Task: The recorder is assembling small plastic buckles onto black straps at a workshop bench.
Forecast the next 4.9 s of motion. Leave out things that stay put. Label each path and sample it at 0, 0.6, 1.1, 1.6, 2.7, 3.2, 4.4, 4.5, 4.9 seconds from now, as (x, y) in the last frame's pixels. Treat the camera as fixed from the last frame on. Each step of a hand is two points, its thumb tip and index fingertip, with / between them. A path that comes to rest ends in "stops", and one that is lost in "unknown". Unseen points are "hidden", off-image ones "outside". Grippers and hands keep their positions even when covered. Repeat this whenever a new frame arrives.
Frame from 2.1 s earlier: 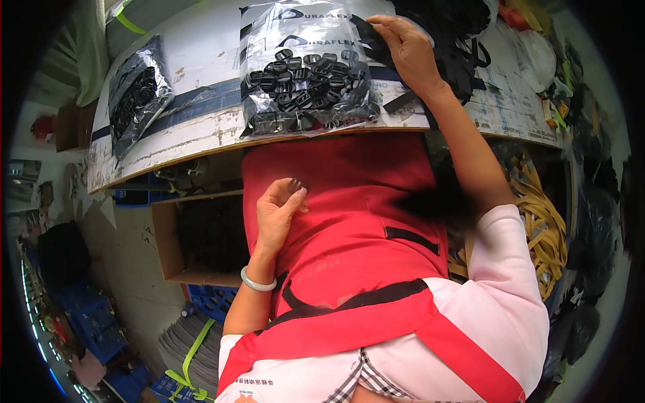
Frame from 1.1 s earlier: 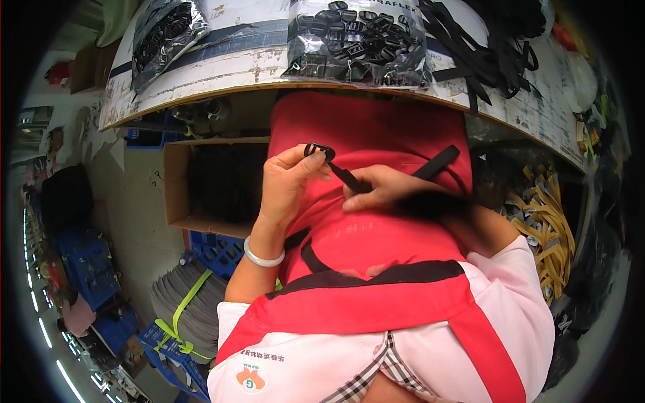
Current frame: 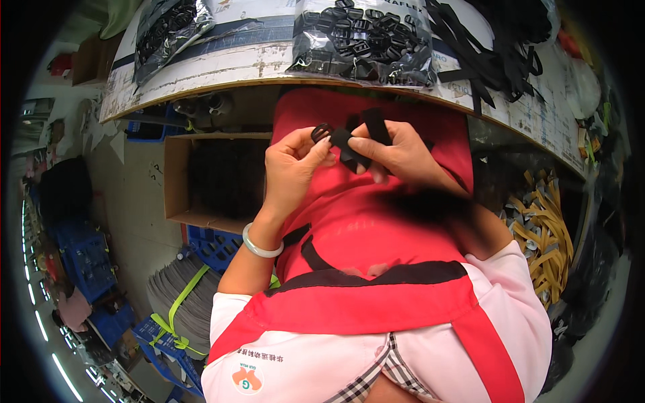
black plastic buckle: (322, 134) (341, 128) (347, 136) (335, 128) hidden hidden hidden hidden hidden
black webbing strap: (348, 147) (355, 143) (343, 132) (348, 147) hidden hidden hidden hidden hidden
black webbing strap: (376, 126) (378, 126) (372, 119) (379, 131) (343, 179) (350, 169) (377, 127) (371, 135) (383, 155)
handful of black plastic buckles: hidden hidden hidden hidden hidden (385, 35) (341, 167) (342, 174) (336, 146)
black plastic buckle: hidden hidden hidden hidden hidden hidden (365, 147) (364, 151) (362, 129)
left hand: (327, 143)/(329, 135) (339, 144)/(338, 130) (332, 144)/(334, 132) (328, 132)/(331, 125) (359, 76)/(352, 49) (390, 37)/(388, 27) (347, 134)/(358, 149) (353, 146)/(361, 160) (359, 143)/(361, 137)
right hand: (356, 140)/(354, 151) (360, 128)/(350, 136) (357, 121)/(346, 129) (358, 141)/(367, 149) (350, 182)/(348, 182) (358, 170)/(353, 167) (387, 143)/(380, 134) (382, 146)/(372, 139) (375, 133)/(374, 145)

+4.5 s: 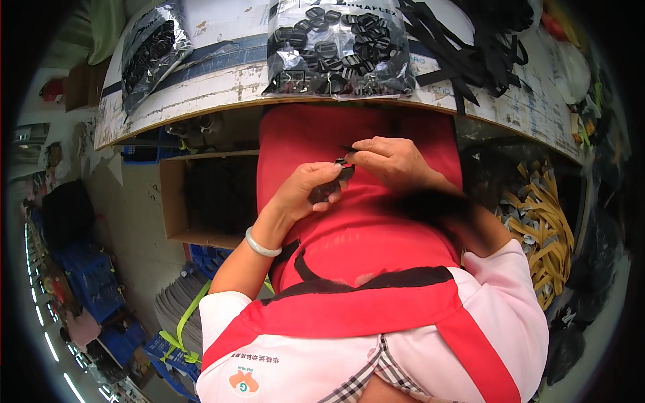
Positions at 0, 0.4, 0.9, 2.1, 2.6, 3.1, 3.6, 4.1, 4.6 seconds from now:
black webbing strap: (349, 150) (363, 168) (360, 161) (325, 167) hidden hidden hidden hidden hidden
handful of black plastic buckles: (324, 190) (317, 163) (328, 172) (286, 185) (270, 213) (298, 184) (318, 186) (317, 175) (315, 166)
black plastic buckle: (344, 166) (340, 145) (345, 150) (323, 182) hidden hidden hidden hidden hidden
black webbing strap: (433, 78) (433, 78) (433, 78) (433, 78) (433, 78) (433, 78) (433, 78) (415, 92) (366, 165)
black plastic buckle: hidden hidden hidden hidden hidden hidden (339, 168) (335, 148) (339, 140)
left hand: (333, 162)/(342, 174) (339, 158)/(341, 152) (340, 158)/(341, 148) (304, 187)/(306, 180) (260, 184)/(275, 177) (294, 154)/(306, 151) (329, 169)/(335, 169) (330, 155)/(338, 154) (338, 154)/(341, 143)
right hand: (361, 160)/(350, 154) (352, 148)/(353, 159) (355, 137)/(348, 142) (338, 145)/(339, 154) (294, 188)/(290, 184) (321, 167)/(311, 159) (377, 132)/(373, 128) (419, 109)/(421, 95) (361, 147)/(357, 159)

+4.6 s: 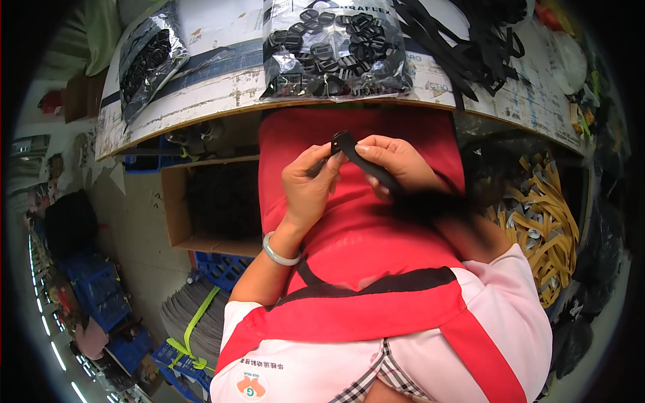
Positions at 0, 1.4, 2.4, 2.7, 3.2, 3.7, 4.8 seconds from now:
handful of black plastic buckles: (316, 168) (313, 167) (173, 244) (285, 211) (309, 207) (316, 188) (320, 183)
black webbing strap: (368, 165) (344, 163) (250, 200) hidden hidden hidden hidden
black webbing strap: hidden hidden hidden hidden hidden (407, 26) (350, 169)
left hand: (340, 156)/(342, 144) (329, 145)/(337, 141) (190, 225)/(189, 215) (298, 207)/(304, 203) (311, 180)/(325, 196) (316, 159)/(327, 173) (321, 154)/(328, 149)
right hand: (363, 147)/(359, 159) (354, 162)/(356, 154) (328, 146)/(327, 149) (296, 201)/(286, 191) (337, 170)/(332, 163) (421, 43)/(425, 32) (345, 156)/(346, 161)

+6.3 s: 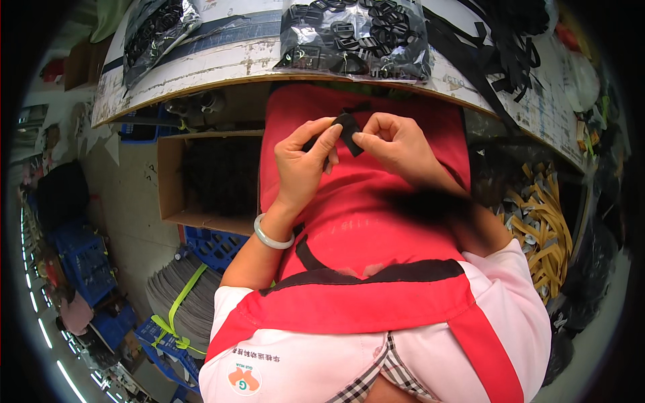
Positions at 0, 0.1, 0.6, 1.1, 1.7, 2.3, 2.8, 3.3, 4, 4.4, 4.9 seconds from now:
handful of black plastic buckles: (313, 145) (314, 146) (184, 211) (272, 168) (332, 167) (308, 152) (306, 151) (303, 152) (314, 150) (319, 159) (317, 160)
black webbing strap: (351, 136) (352, 136) (268, 152) hidden hidden hidden hidden hidden hidden hidden hidden
black plastic buckle: (342, 122) (345, 122) (191, 183) hidden hidden hidden hidden hidden hidden hidden hidden
black webbing strap: hidden hidden hidden (451, 37) (326, 118) (342, 146) (348, 162) (336, 158) (347, 136) (351, 156) (340, 146)
black plastic buckle: hidden hidden hidden hidden (328, 141) (325, 132) (322, 131) (320, 132) (329, 127) stops
left hand: (337, 130)/(340, 123) (339, 131)/(342, 121) (178, 190)/(184, 182) (274, 151)/(272, 137) (335, 145)/(338, 137) (326, 147)/(328, 138) (321, 140)/(319, 130) (321, 143)/(319, 135) (327, 140)/(325, 131) stops
right hand: (358, 137)/(367, 147) (358, 129)/(364, 139) (408, 69)/(409, 69) (460, 55)/(463, 49) (343, 139)/(342, 144) (359, 151)/(362, 162) (340, 147)/(340, 154) (339, 148)/(339, 154) (345, 122)/(342, 127) (341, 131)/(340, 127) (345, 144)/(356, 154)

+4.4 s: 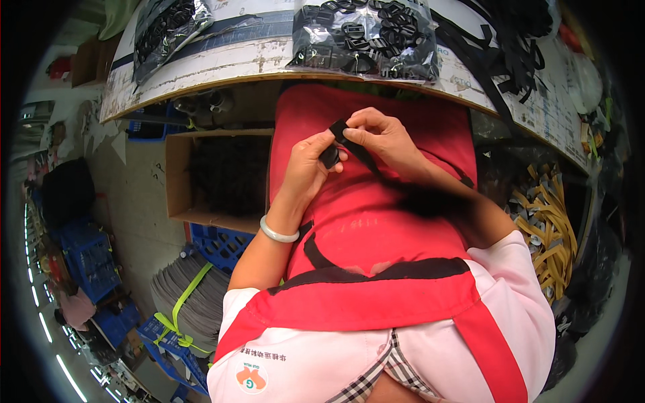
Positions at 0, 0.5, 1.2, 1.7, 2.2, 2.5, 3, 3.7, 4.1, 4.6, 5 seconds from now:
handful of black plastic buckles: (329, 156) (327, 157) (241, 204) (256, 168) (321, 162) (318, 147) (320, 153) hidden hidden hidden hidden
black webbing strap: (360, 153) (350, 144) (319, 168) hidden hidden hidden hidden hidden hidden hidden hidden
black plastic buckle: (339, 130) (339, 128) (254, 191) hidden hidden hidden hidden hidden hidden hidden hidden
black webbing strap: hidden hidden hidden (441, 64) (459, 96) (366, 158) (360, 165) (358, 151) (314, 151) (301, 154) (295, 145)
black plastic buckle: hidden hidden hidden hidden (323, 139) (331, 138) (334, 139) (314, 125) (263, 143) (263, 150) (250, 139)
left hand: (331, 132)/(341, 131) (335, 133)/(339, 126) (245, 190)/(252, 191) (257, 164)/(258, 150) (319, 139)/(329, 143) (334, 141)/(326, 138) (341, 147)/(339, 145) (318, 132)/(315, 131) (269, 145)/(268, 149) (262, 153)/(270, 153) (238, 139)/(252, 137)
right hand: (351, 129)/(350, 125) (354, 141)/(365, 152) (378, 81)/(378, 87) (438, 78)/(443, 62) (453, 105)/(452, 98) (357, 141)/(358, 140) (347, 145)/(349, 155) (321, 111)/(321, 119) (269, 123)/(277, 129) (273, 136)/(274, 141) (253, 124)/(248, 126)

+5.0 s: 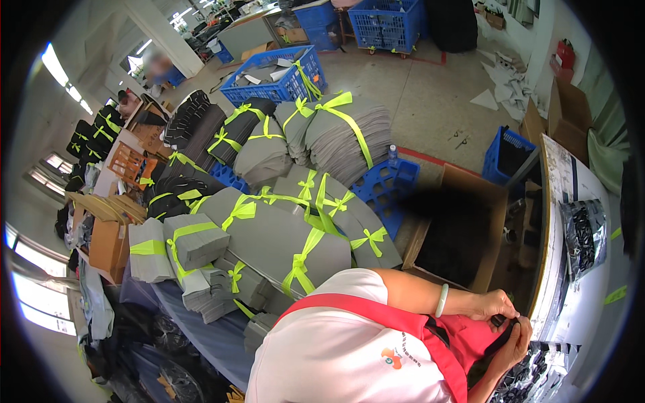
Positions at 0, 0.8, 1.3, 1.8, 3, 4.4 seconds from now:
black webbing strap: (496, 347) (486, 330) (486, 331) (490, 325) hidden hidden
black plastic buckle: (511, 320) (499, 319) (497, 323) (485, 323) hidden hidden
black webbing strap: hidden hidden hidden hidden outside (477, 384)
black plastic buckle: hidden hidden hidden hidden (480, 360) (489, 375)
left hand: (515, 314)/(510, 322) (497, 319)/(499, 318) (495, 322)/(498, 322) (485, 316)/(488, 318) (479, 360)/(480, 362) (484, 374)/(490, 375)
right hand: (518, 327)/(517, 323) (495, 325)/(492, 330) (493, 333)/(495, 331) (500, 326)/(494, 327) outside (488, 385)/(486, 379)

